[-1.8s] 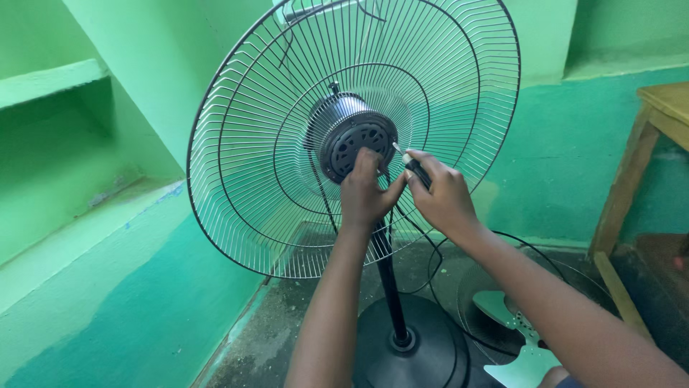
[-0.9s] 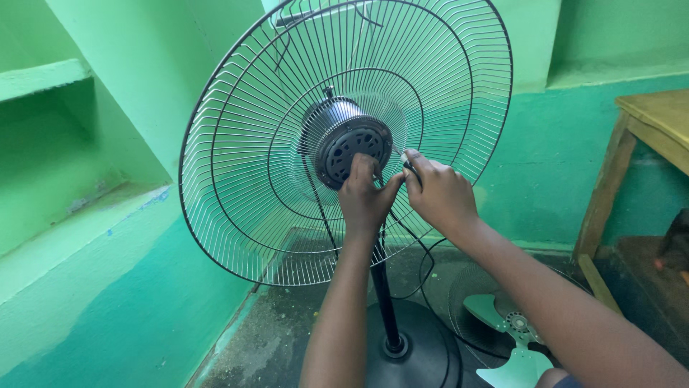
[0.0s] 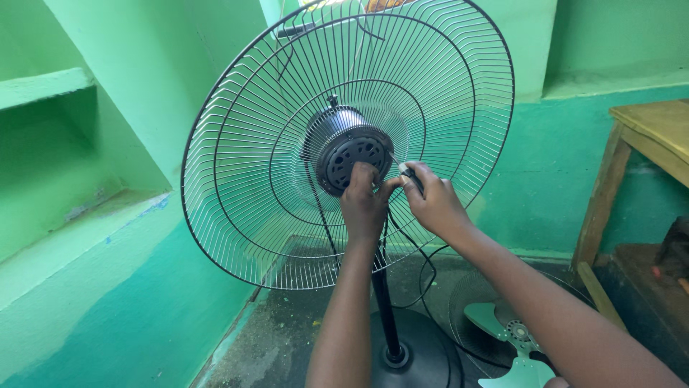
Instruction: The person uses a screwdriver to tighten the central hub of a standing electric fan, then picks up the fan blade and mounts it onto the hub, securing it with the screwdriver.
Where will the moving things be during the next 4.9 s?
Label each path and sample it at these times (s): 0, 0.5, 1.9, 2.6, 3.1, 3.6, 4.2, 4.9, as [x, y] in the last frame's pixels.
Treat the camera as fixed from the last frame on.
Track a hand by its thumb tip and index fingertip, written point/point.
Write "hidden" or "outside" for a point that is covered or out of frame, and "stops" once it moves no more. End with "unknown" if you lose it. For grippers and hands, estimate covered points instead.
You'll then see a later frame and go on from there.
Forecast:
black-handled screwdriver: [409, 175] [408, 169] [408, 162] [413, 153] [410, 160] [406, 158] stops
left hand: [402, 178]/[375, 178] [396, 172]/[375, 175] [381, 182]/[374, 175] [378, 183]/[373, 175] stops
right hand: [405, 180]/[408, 162] [402, 171]/[415, 166] [403, 164]/[416, 154] [404, 163]/[422, 155] [396, 165]/[420, 161] [397, 159]/[418, 161] [392, 154]/[419, 155] [402, 165]/[412, 150]

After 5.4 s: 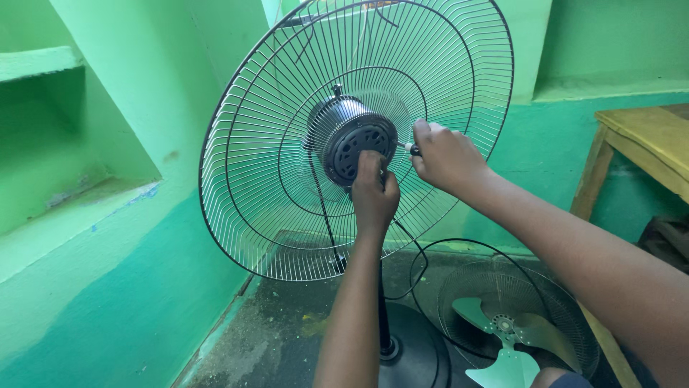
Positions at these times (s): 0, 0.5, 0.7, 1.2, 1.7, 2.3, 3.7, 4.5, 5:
right hand: [409, 154]/[422, 137] [405, 158]/[424, 140] [408, 148]/[426, 148] [405, 152]/[429, 158] [409, 151]/[429, 151] [407, 150]/[427, 154] [411, 150]/[431, 153] [409, 158]/[429, 149] [402, 146]/[426, 156]

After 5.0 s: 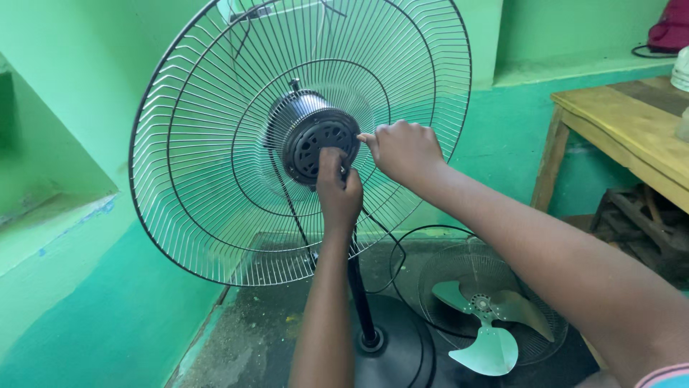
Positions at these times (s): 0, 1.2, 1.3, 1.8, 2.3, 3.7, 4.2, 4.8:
left hand: [350, 172]/[346, 162] [355, 169]/[350, 158] [353, 171]/[350, 159] [352, 172]/[349, 159] [352, 171]/[349, 160] [360, 174]/[352, 154] [357, 174]/[350, 152] [369, 170]/[357, 160]
right hand: [363, 139]/[389, 147] [372, 158]/[388, 129] [376, 146]/[387, 130] [376, 144]/[385, 131] [368, 142]/[390, 139] [368, 150]/[381, 143] [364, 137]/[379, 145] [369, 143]/[376, 121]

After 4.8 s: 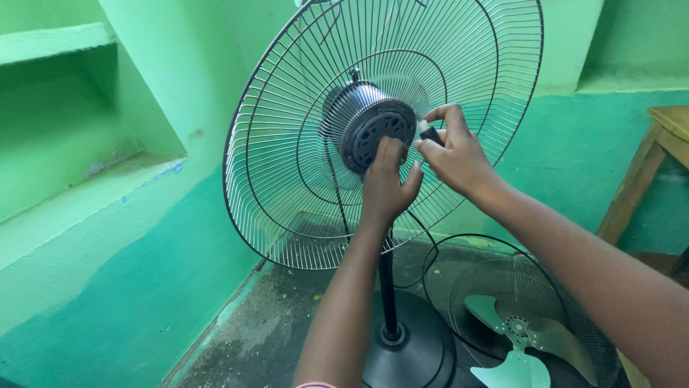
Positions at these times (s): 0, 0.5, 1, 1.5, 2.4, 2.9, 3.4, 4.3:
black-handled screwdriver: [430, 135] [397, 120] [400, 129] [416, 134] [415, 135] [414, 133] stops
left hand: [416, 167]/[405, 155] [421, 165]/[405, 149] [422, 164]/[407, 145] [419, 166]/[402, 149] [420, 165]/[401, 146] [415, 165]/[403, 141] [416, 166]/[402, 144] [411, 158]/[407, 147]
right hand: [420, 140]/[431, 118] [387, 133]/[405, 106] [385, 167]/[395, 111] [409, 141]/[406, 119] [404, 140]/[408, 119] [404, 140]/[409, 118] [402, 141]/[406, 121] [389, 122]/[396, 120]

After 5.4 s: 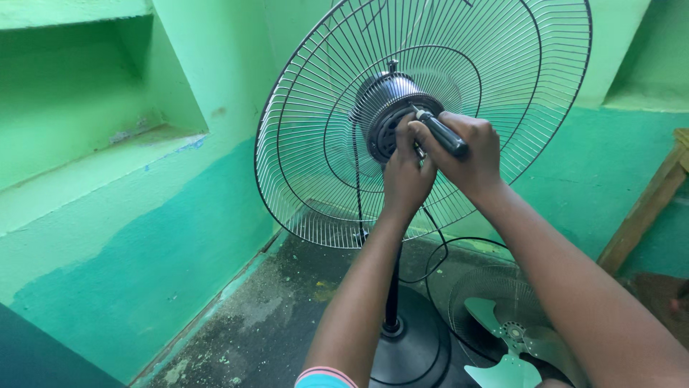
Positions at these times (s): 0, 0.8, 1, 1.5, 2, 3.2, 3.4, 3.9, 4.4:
black-handled screwdriver: [437, 129] [435, 130] [435, 125] [434, 119] [426, 122] [425, 119] [419, 115] [427, 123] [425, 121]
left hand: [437, 146]/[410, 114] [425, 131]/[425, 97] [436, 133]/[417, 98] [437, 136]/[430, 149] [435, 138]/[432, 145] [427, 134]/[425, 153] [431, 135]/[424, 156] [424, 132]/[426, 147] [426, 133]/[427, 144]
right hand: [414, 127]/[441, 139] [427, 148]/[435, 121] [444, 145]/[443, 122] [442, 144]/[446, 124] [436, 150]/[435, 128] [426, 138]/[447, 117] [428, 141]/[435, 119] [423, 130]/[441, 105] [419, 130]/[445, 129]

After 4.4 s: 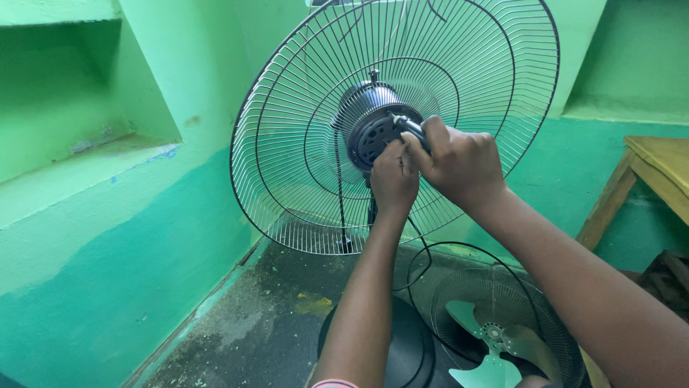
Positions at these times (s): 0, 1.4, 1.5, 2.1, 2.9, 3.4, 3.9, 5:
black-handled screwdriver: [412, 128] [419, 135] [431, 135] [429, 146] [431, 142] [427, 147] stops
left hand: [412, 140]/[412, 151] [428, 140]/[425, 123] [429, 138]/[429, 114] [427, 144]/[433, 121] [434, 149]/[438, 115] [428, 145]/[442, 117] [431, 142]/[441, 126] [432, 151]/[435, 120]
right hand: [407, 137]/[431, 136] [404, 145]/[434, 156] [413, 148]/[438, 128] [424, 165]/[447, 143] [433, 167]/[435, 148] [443, 166]/[430, 156] [436, 168]/[418, 155] [439, 169]/[430, 159]

